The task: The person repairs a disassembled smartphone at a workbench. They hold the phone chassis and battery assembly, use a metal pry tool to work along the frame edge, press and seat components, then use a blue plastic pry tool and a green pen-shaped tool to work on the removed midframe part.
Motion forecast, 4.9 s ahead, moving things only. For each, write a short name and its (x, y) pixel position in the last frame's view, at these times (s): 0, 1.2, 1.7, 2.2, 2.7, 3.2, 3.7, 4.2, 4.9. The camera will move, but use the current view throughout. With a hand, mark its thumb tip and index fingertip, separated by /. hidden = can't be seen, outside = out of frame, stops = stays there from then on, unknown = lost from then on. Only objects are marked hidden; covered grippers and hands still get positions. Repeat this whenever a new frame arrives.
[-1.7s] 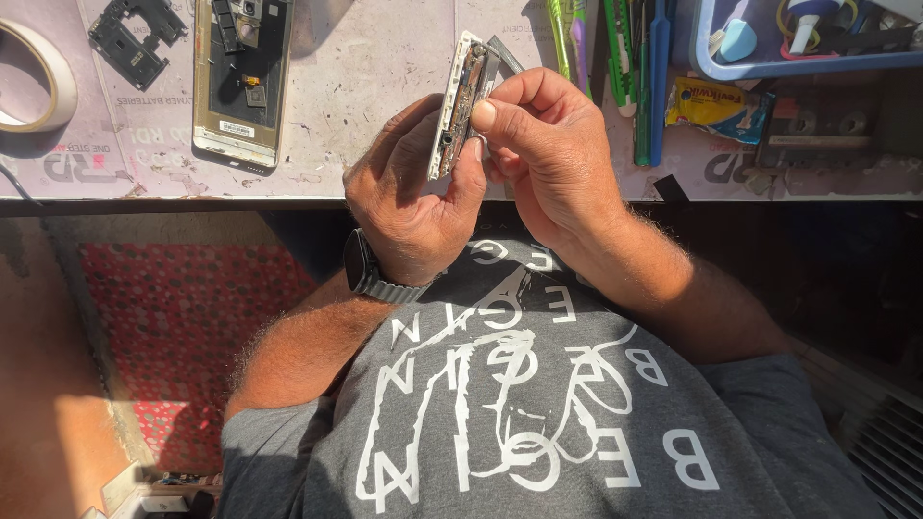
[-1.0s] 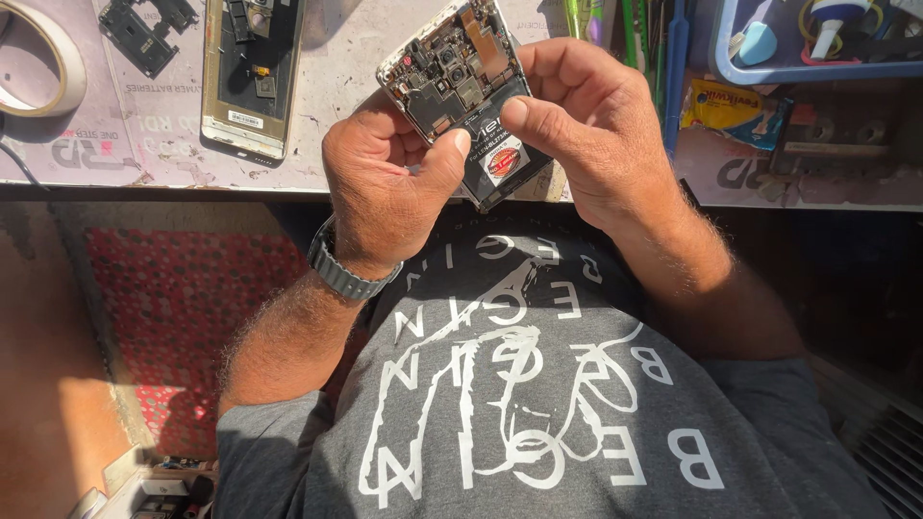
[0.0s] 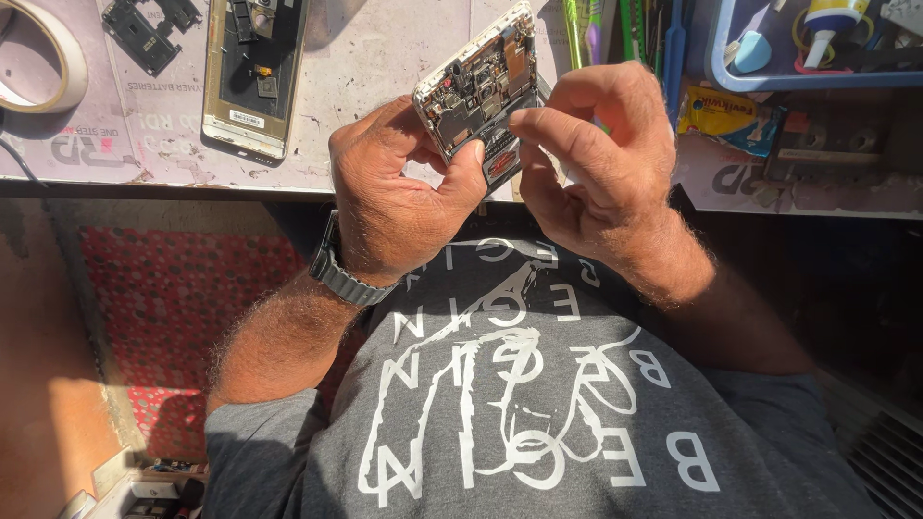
opened smartphone chassis with battery: (480, 107) (477, 112) (447, 95) (436, 81) (441, 84) (444, 82) (437, 90) (449, 96) (483, 110)
long metal tweezers: (571, 110) (571, 110) (553, 87) (671, 127) (599, 148) (602, 148) (647, 125) (599, 111) (586, 104)
left hand: (476, 146)/(471, 113) (467, 150)/(455, 124) (443, 124)/(426, 103) (427, 117)/(416, 95) (431, 119)/(423, 101) (435, 119)/(427, 102) (433, 117)/(432, 94) (443, 141)/(429, 105) (470, 144)/(457, 118)
right hand: (526, 141)/(518, 112) (651, 85)/(668, 53) (560, 122)/(550, 64) (592, 133)/(621, 97) (530, 137)/(561, 122) (538, 135)/(568, 124) (602, 133)/(610, 108) (532, 118)/(543, 105) (510, 117)/(544, 96)

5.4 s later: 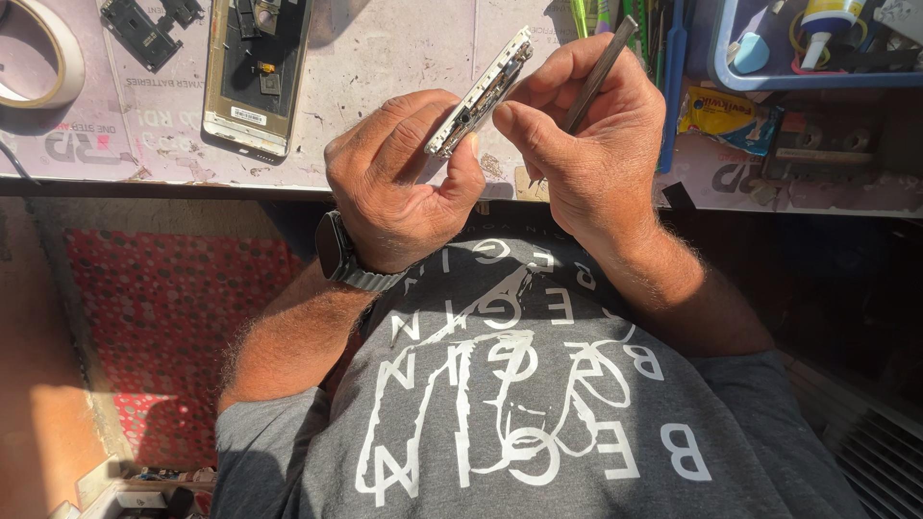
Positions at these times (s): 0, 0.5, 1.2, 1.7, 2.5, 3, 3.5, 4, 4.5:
opened smartphone chassis with battery: (480, 97) (460, 87) (463, 87) (466, 84) (471, 75) (474, 71) (475, 70) (475, 67) (468, 70)
long metal tweezers: (583, 101) (671, 137) (598, 152) (605, 133) (616, 117) (615, 117) (603, 118) (622, 98) (679, 83)
left hand: (468, 133)/(456, 104) (455, 131)/(440, 92) (457, 129)/(444, 97) (459, 125)/(446, 92) (463, 120)/(455, 85) (468, 114)/(457, 82) (469, 114)/(458, 82) (468, 111)/(457, 83) (462, 105)/(460, 79)
right hand: (510, 108)/(543, 88) (702, 168)/(664, 126) (562, 154)/(597, 137) (576, 136)/(613, 122) (595, 121)/(636, 103) (598, 123)/(634, 105) (593, 120)/(625, 99) (611, 105)/(644, 86) (678, 72)/(699, 47)

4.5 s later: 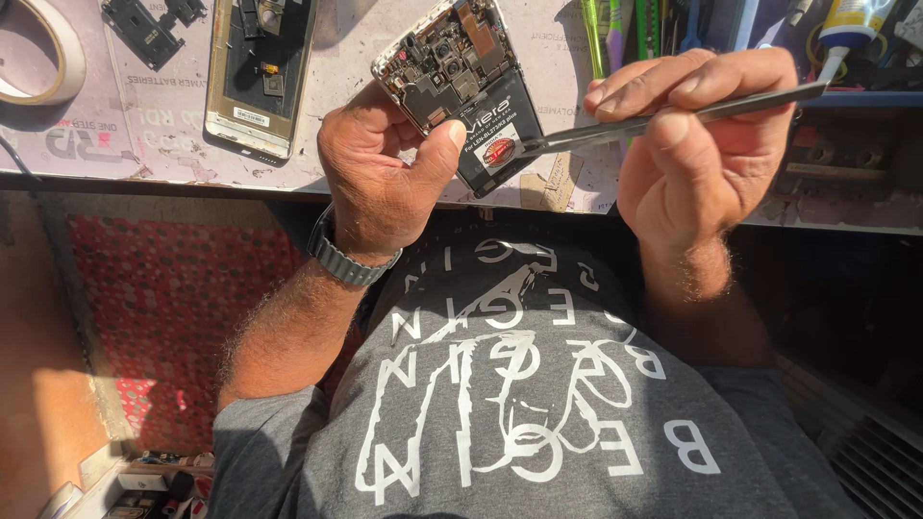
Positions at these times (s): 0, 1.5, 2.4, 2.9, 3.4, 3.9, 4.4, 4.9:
opened smartphone chassis with battery: (461, 95) (487, 120) (489, 130) (489, 135) (500, 139) (490, 130) (455, 101) (460, 102)
long metal tweezers: (671, 120) (579, 102) (577, 110) (573, 118) (580, 117) (575, 124) (651, 182) (596, 149)
left hand: (456, 130)/(454, 103) (471, 135)/(474, 116) (477, 145)/(478, 121) (484, 148)/(486, 118) (477, 164)/(488, 130) (485, 155)/(484, 125) (453, 139)/(443, 117) (454, 143)/(448, 120)
right hand: (670, 110)/(692, 84) (519, 151)/(522, 106) (518, 140)/(517, 114) (528, 152)/(517, 122) (512, 155)/(517, 117) (519, 161)/(517, 122) (643, 197)/(629, 166) (572, 148)/(603, 127)

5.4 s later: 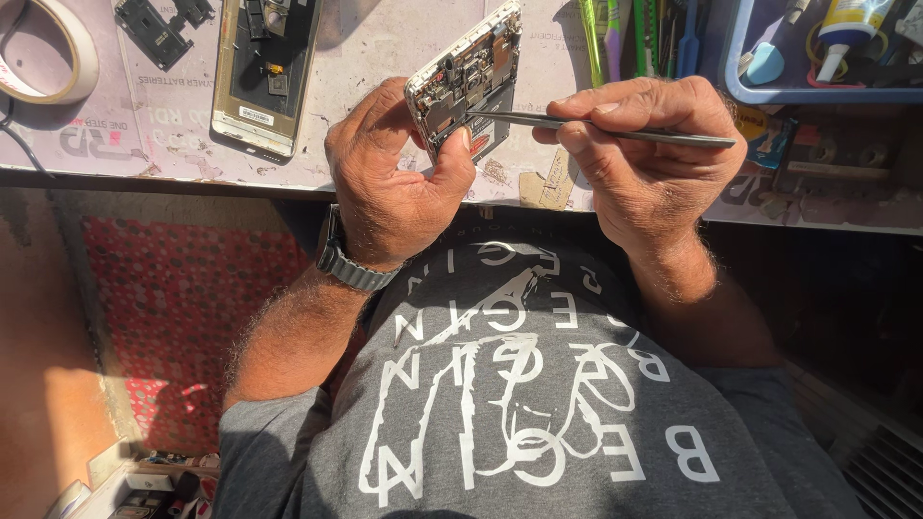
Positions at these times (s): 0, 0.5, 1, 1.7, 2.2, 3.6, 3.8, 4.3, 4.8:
opened smartphone chassis with battery: (469, 89) (475, 90) (476, 92) (463, 93) (466, 91) (446, 95) (447, 92) (474, 103) (480, 101)
long metal tweezers: (606, 128) (606, 127) (617, 119) (623, 107) (618, 118) hidden hidden hidden hidden
left hand: (462, 130)/(456, 106) (467, 129)/(461, 105) (471, 126)/(463, 98) (464, 127)/(452, 107) (463, 127)/(451, 104) (438, 116)/(438, 86) (441, 120)/(439, 93) (471, 139)/(466, 117) (477, 137)/(472, 108)
right hand: (585, 122)/(612, 107) (586, 129)/(612, 115) (594, 120)/(625, 105) (603, 106)/(634, 95) (600, 109)/(631, 98) (482, 121)/(510, 39) (460, 117)/(466, 85) (525, 93)/(511, 73) (531, 84)/(514, 73)

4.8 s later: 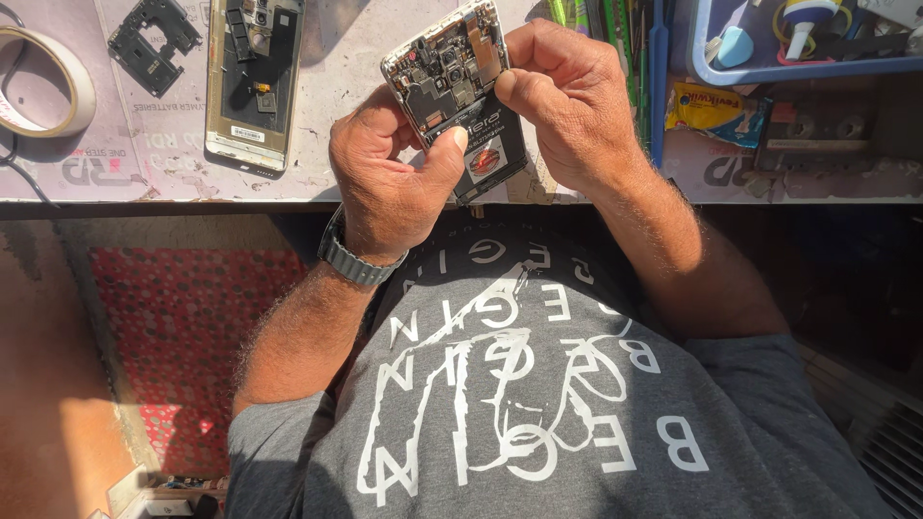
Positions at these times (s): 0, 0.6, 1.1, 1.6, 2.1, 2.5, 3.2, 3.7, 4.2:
opened smartphone chassis with battery: (457, 101) (469, 92) (464, 87) (448, 97) (442, 67) (429, 85) (444, 102) (441, 110) (448, 111)
left hand: (457, 135)/(451, 108) (443, 114)/(453, 93) (422, 104)/(438, 121) (417, 89)/(427, 87) (433, 131)/(409, 87) (417, 95)/(409, 80) (433, 108)/(422, 99) (428, 113)/(420, 102) (443, 126)/(427, 108)
right hand: (504, 82)/(488, 72) (499, 79)/(491, 70) (492, 98)/(482, 74) (485, 130)/(476, 109) (485, 151)/(473, 112) (470, 163)/(464, 113) (469, 104)/(457, 69) (478, 112)/(458, 78) (486, 114)/(469, 79)

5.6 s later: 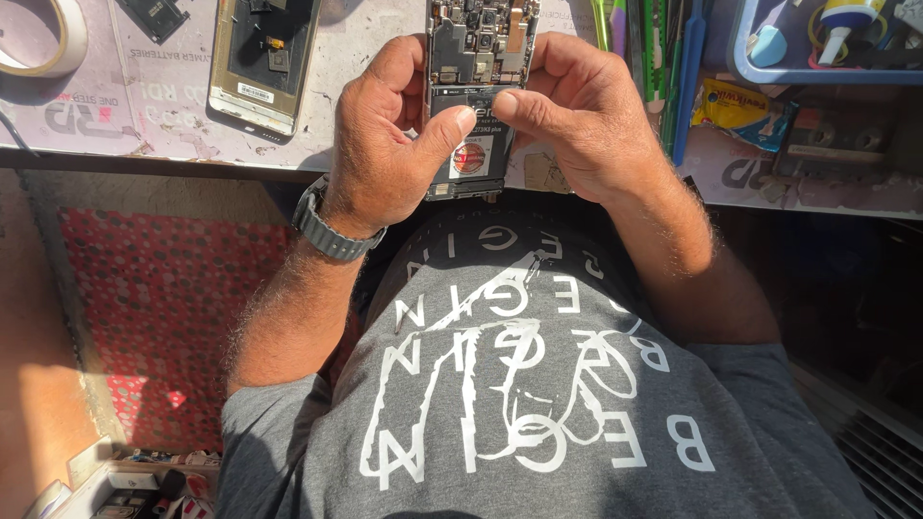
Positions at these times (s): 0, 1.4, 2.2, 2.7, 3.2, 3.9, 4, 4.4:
opened smartphone chassis with battery: (476, 89) (470, 68) (482, 64) (483, 57) (491, 42) (461, 42) stops
left hand: (470, 115)/(458, 70) (465, 87)/(452, 47) (447, 87)/(460, 68) (462, 79)/(452, 54) (481, 100)/(456, 52) (225, 53)/(206, 24) (198, 59)/(180, 42) (219, 55)/(215, 53)
right hand: (504, 101)/(492, 69) (490, 152)/(486, 74) (527, 100)/(511, 68) (509, 104)/(510, 56) (501, 103)/(550, 5) (507, 92)/(532, 39) (510, 89)/(527, 45) (480, 70)/(495, 39)

